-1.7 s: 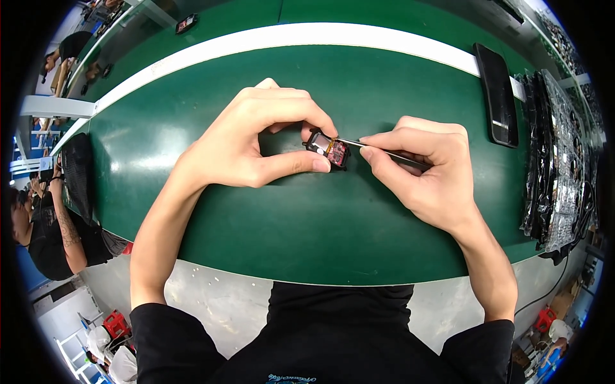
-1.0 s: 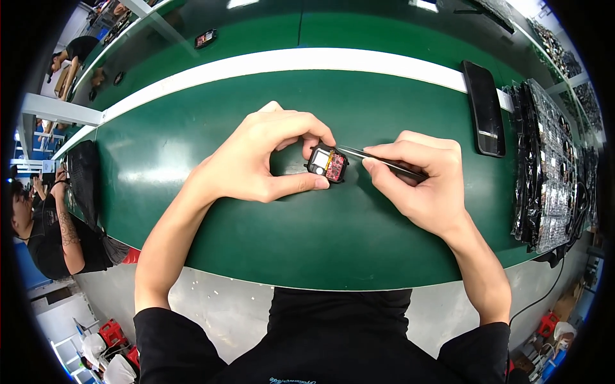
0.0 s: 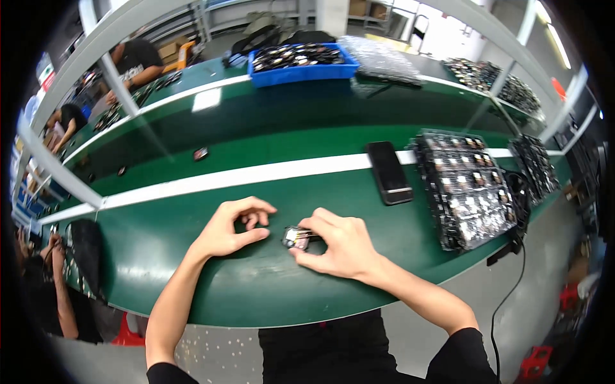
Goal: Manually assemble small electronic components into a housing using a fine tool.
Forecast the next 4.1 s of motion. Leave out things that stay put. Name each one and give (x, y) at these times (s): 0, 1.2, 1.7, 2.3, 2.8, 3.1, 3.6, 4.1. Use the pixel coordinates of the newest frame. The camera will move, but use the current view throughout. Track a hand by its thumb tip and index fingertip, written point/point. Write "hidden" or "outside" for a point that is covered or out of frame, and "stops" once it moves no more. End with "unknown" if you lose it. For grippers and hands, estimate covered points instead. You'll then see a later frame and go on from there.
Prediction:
metal tweezers: (311, 234) (470, 163) (315, 205) (305, 220) (315, 229) stops
black smartwatch housing with red circuit board: (201, 154) (271, 210) (278, 222) (284, 215) (285, 224) (278, 222) stops
left hand: (266, 235)/(274, 213) (269, 211)/(271, 202) (277, 240)/(276, 212) (269, 238)/(267, 211) (282, 252)/(284, 223) stops
right hand: (299, 249)/(304, 227) (459, 162)/(459, 159) (309, 211)/(305, 210) (297, 223)/(291, 213) (310, 230)/(306, 229) (310, 230)/(306, 230) (309, 230)/(303, 225) (311, 233)/(305, 223)

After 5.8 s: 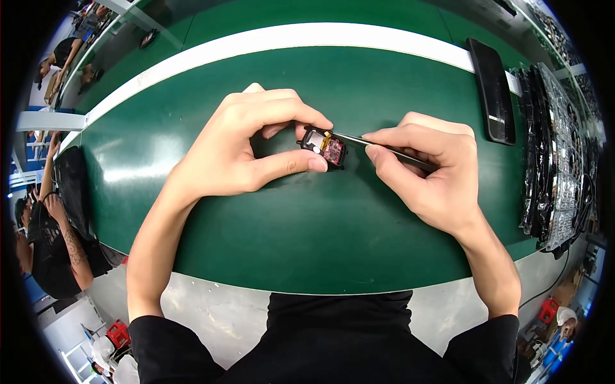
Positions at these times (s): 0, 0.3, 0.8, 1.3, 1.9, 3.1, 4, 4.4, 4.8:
metal tweezers: (382, 149) (380, 150) (379, 151) (378, 151) (381, 153) (393, 134) (375, 151) (538, 178) (581, 195)
black smartwatch housing with red circuit board: (323, 147) (325, 147) (327, 144) (326, 144) (324, 149) (328, 150) (346, 158) (519, 167) (576, 192)
black smartwatch housing with red circuit board: (148, 38) (148, 38) (148, 38) (148, 38) (148, 38) (148, 38) (148, 38) (195, 14) (220, 4)
left hand: (311, 172)/(327, 127) (312, 173)/(328, 125) (316, 171)/(328, 126) (313, 170)/(326, 125) (309, 175)/(328, 132) (316, 180)/(332, 132) (304, 153)/(334, 109) (238, 37)/(226, 2) (227, 9)/(220, 2)
right hand: (378, 152)/(373, 143) (372, 153)/(366, 142) (378, 155)/(374, 141) (375, 151)/(366, 136) (377, 156)/(372, 147) (388, 139)/(383, 124) (349, 179)/(363, 142) (506, 186)/(535, 158) (571, 192)/(578, 195)

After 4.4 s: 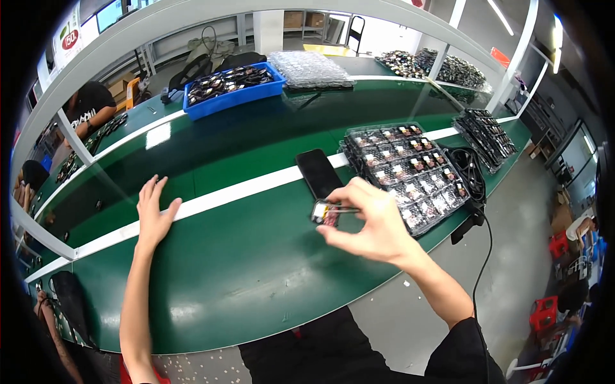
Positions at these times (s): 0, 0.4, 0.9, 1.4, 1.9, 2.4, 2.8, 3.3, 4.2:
metal tweezers: (346, 209) (452, 171) (388, 174) (249, 233) (257, 245) (255, 245) (254, 246) (253, 246) (256, 250)
black smartwatch housing with red circuit board: (326, 214) (446, 174) hidden hidden hidden hidden hidden hidden hidden
black smartwatch housing with red circuit board: (155, 191) (160, 179) (220, 240) (209, 242) (209, 242) (209, 242) (209, 242) (208, 245) (209, 249)
left hand: (176, 203)/(164, 178) (165, 181)/(159, 175) (222, 254)/(226, 226) (230, 260)/(224, 225) (236, 270)/(231, 242) (235, 272)/(231, 241) (233, 268)/(226, 243) (229, 275)/(225, 245) (231, 275)/(228, 251)
right hand: (325, 229)/(334, 202) (440, 179)/(452, 173) (384, 179)/(382, 173) (246, 236)/(244, 232) (254, 247)/(249, 244) (253, 248)/(248, 245) (254, 249)/(245, 241) (251, 249)/(244, 243) (253, 252)/(246, 247)

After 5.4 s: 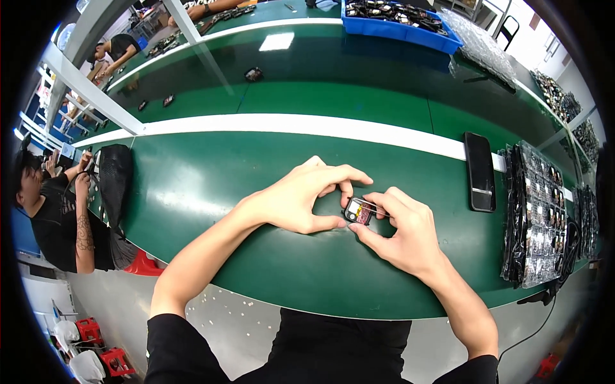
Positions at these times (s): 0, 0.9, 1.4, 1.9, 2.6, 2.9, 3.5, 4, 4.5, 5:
metal tweezers: (376, 207) (558, 259) (562, 254) (415, 190) (393, 211) (392, 210) (384, 208) (389, 210) (391, 212) (391, 215)
black smartwatch housing with red circuit board: (359, 211) (554, 256) hidden hidden hidden hidden hidden hidden hidden hidden
black smartwatch housing with red circuit board: (253, 74) (266, 74) (320, 131) (366, 207) (368, 198) (367, 198) (367, 197) (366, 199) (363, 202) (362, 206)
left hand: (337, 227)/(370, 185) (267, 79)/(264, 64) (306, 144)/(318, 116) (350, 224)/(358, 189) (347, 222)/(363, 192) (346, 224)/(363, 192) (348, 222)/(360, 191) (347, 222)/(359, 194) (338, 223)/(357, 195) (339, 227)/(357, 199)
right hand: (359, 228)/(369, 202) (549, 252)/(558, 252) (559, 252)/(560, 246) (412, 190)/(403, 180) (390, 212)/(386, 208) (388, 211)/(385, 206) (385, 213)/(385, 202) (387, 211)/(386, 202) (388, 215)/(384, 206) (387, 216)/(383, 209)

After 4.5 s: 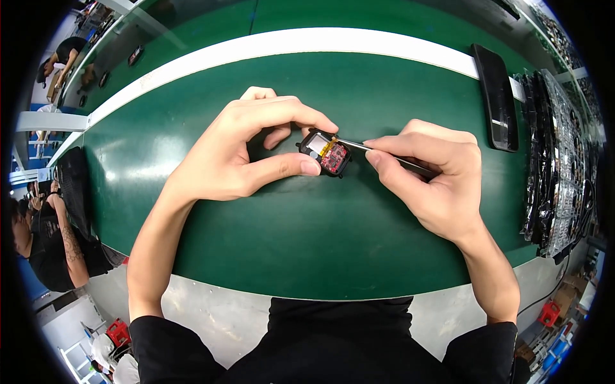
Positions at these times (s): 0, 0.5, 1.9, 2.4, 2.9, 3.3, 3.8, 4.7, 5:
metal tweezers: (382, 155) (382, 158) (364, 150) (369, 152) (565, 134) (569, 109) (478, 97) (395, 127) (397, 154)
black smartwatch housing with red circuit board: (326, 152) (328, 156) (338, 155) (349, 156) (554, 126) (565, 107) hidden hidden hidden
black smartwatch housing with red circuit board: (135, 55) (135, 55) (135, 55) (135, 55) (162, 40) (185, 29) (364, 125) (328, 165) (334, 163)
left hand: (306, 177)/(329, 133) (309, 181)/(330, 138) (327, 191)/(351, 124) (310, 160)/(338, 110) (182, 41)/(180, 25) (183, 36)/(186, 25) (368, 152)/(372, 138) (318, 194)/(335, 148) (328, 191)/(339, 141)
right hand: (378, 159)/(371, 146) (376, 160)/(370, 149) (347, 179)/(353, 135) (353, 176)/(362, 142) (547, 141)/(558, 122) (562, 101)/(567, 109) (476, 102)/(457, 89) (392, 134)/(385, 122) (388, 153)/(382, 148)

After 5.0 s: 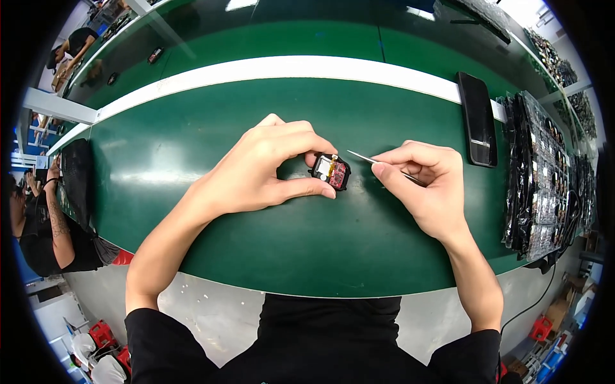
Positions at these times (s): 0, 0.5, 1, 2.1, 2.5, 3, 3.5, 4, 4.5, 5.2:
metal tweezers: (384, 167) (373, 173) (373, 176) (373, 177) (371, 176) (372, 179) (370, 179) (372, 179) stops
left hand: (324, 197)/(336, 155) (322, 196)/(335, 154) (324, 195)/(330, 152) (315, 197)/(328, 156) (318, 196)/(329, 153) (320, 195)/(330, 153) (320, 194)/(329, 152) (310, 201)/(327, 159) (312, 202)/(326, 161) (316, 202)/(329, 167)
right hand: (377, 165)/(372, 162) (368, 175)/(367, 174) (368, 175)/(362, 162) (368, 177)/(364, 169) (366, 179)/(364, 170) (368, 181)/(367, 168) (367, 178)/(364, 170) (368, 180)/(364, 174) stops

